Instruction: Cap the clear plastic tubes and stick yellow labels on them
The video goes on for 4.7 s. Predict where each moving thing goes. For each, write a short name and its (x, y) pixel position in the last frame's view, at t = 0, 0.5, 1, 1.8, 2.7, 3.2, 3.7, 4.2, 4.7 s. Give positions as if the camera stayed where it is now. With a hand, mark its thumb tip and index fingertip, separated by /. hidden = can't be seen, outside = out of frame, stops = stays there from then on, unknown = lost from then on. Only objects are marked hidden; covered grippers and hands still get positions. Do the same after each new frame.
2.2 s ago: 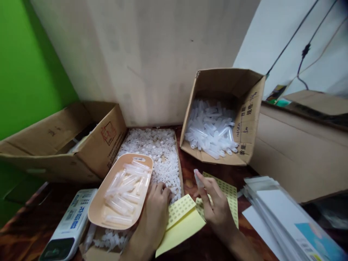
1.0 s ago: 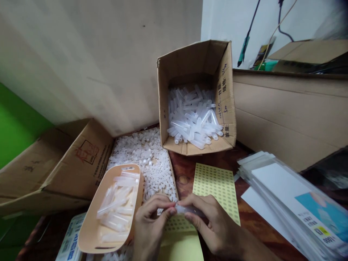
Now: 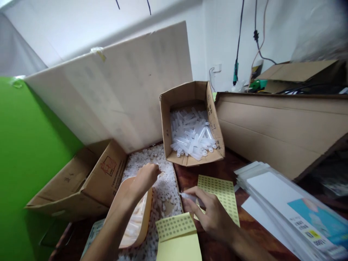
folded yellow sticker sheet: (178, 238) (178, 238) (178, 238) (178, 238) (178, 238) (178, 238) (186, 247) (183, 244) (183, 242)
clear plastic tube: (189, 197) (193, 192) (185, 203) (185, 206) (183, 206) (188, 203) (191, 210) stops
right hand: (187, 201)/(183, 200) (195, 196)/(186, 188) (188, 205)/(178, 202) (184, 205)/(181, 204) (182, 200)/(184, 209) (183, 200)/(185, 202) (180, 217)/(181, 215) (183, 216)/(182, 218) (180, 217)/(180, 219)

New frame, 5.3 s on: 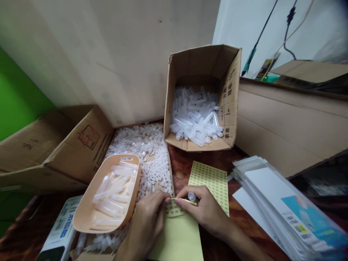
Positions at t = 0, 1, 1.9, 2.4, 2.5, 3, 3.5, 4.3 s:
folded yellow sticker sheet: (179, 232) (182, 233) (173, 199) (166, 209) (165, 208) (165, 207) (162, 202) hidden
clear plastic tube: (191, 196) (192, 195) (201, 177) (181, 201) (181, 201) (180, 202) (183, 203) hidden
left hand: (166, 198)/(170, 206) (166, 199)/(171, 203) (162, 192)/(165, 197) (174, 198)/(176, 204) (174, 199)/(176, 204) (175, 198)/(177, 203) (176, 199)/(173, 192) unknown
right hand: (174, 199)/(174, 204) (175, 200)/(176, 204) (183, 181)/(192, 185) (178, 200)/(175, 206) (178, 200)/(175, 207) (178, 202)/(174, 208) (179, 203)/(175, 206) (137, 149)/(135, 141)

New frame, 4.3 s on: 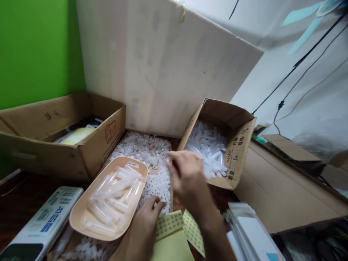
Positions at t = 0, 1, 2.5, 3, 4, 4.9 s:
clear plastic tube: hidden (182, 203) (180, 220) (179, 223) (189, 245) (163, 244)
right hand: (169, 164)/(168, 155) (189, 202)/(185, 202) (185, 224)/(175, 217) (187, 227)/(177, 227) (157, 182)/(157, 186) (164, 181)/(158, 179)

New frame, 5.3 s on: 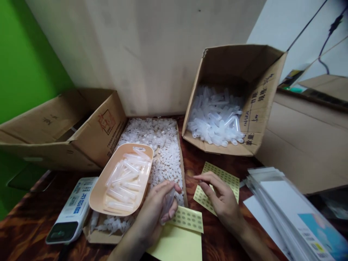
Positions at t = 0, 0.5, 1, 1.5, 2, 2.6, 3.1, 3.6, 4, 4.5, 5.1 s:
folded yellow sticker sheet: (181, 233) (181, 233) (181, 233) (181, 233) (181, 233) (181, 233) (181, 233) (185, 231) (188, 227) (194, 230) (194, 231)
clear plastic tube: (168, 202) (176, 192) (182, 191) (187, 196) (186, 190) (191, 193) (186, 197) (209, 183) (205, 198) (206, 202) (208, 201)
left hand: (177, 179)/(179, 190) (183, 189)/(188, 182) (186, 194)/(187, 188) (190, 201)/(195, 191) (182, 190)/(184, 187) (183, 195)/(186, 196) (183, 204)/(183, 185) (175, 212)/(177, 210) (183, 201)/(183, 202) (184, 200)/(182, 215) (185, 199)/(191, 199)
right hand: (200, 182)/(194, 180) (193, 193)/(194, 188) (196, 190)/(196, 188) (195, 192)/(192, 199) (200, 192)/(197, 188) (200, 193)/(195, 196) (192, 198)/(188, 197) (201, 186)/(197, 180) (192, 198)/(193, 204) (191, 202)/(192, 209) (192, 199)/(194, 209)

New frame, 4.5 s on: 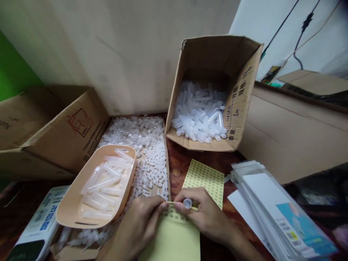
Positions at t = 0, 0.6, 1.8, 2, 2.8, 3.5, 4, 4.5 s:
folded yellow sticker sheet: (174, 236) (173, 238) (171, 245) (171, 245) (174, 245) (169, 253) (165, 249) (165, 249)
clear plastic tube: (188, 204) (189, 203) (187, 211) (186, 208) (187, 205) (178, 217) stops
left hand: (164, 204)/(163, 220) (165, 203)/(172, 203) (165, 206)/(168, 211) (167, 209)/(168, 212) (162, 210)/(167, 215) (171, 214)/(173, 221) stops
right hand: (172, 205)/(173, 213) (172, 202)/(176, 212) (170, 213)/(171, 219) (170, 213)/(171, 221) (172, 212)/(172, 220) (175, 221)/(178, 227) stops

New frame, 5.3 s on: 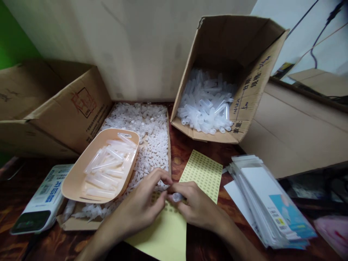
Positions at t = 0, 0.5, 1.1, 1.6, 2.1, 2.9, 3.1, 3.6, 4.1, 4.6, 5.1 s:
clear plastic tube: hidden hidden hidden hidden (190, 109) (172, 178) (171, 179) (172, 176) (172, 177) (172, 184) (170, 185)
left hand: (163, 193)/(170, 187) (150, 191)/(162, 181) (148, 180)/(160, 172) (154, 186)/(160, 183) (155, 187)/(160, 184) (158, 184)/(160, 183) (159, 183)/(161, 182) (162, 178)/(164, 181) (163, 172)/(162, 177) (168, 182)/(161, 187) (171, 183)/(162, 187)
right hand: (169, 199)/(166, 201) (188, 171)/(196, 187) (159, 116)/(157, 118) (185, 125)/(176, 125) (187, 116)/(181, 112) (170, 180)/(167, 177) (171, 180)/(167, 178) (175, 179)/(168, 176) (174, 182)/(168, 177) (175, 188)/(172, 189) (175, 188)/(171, 189)

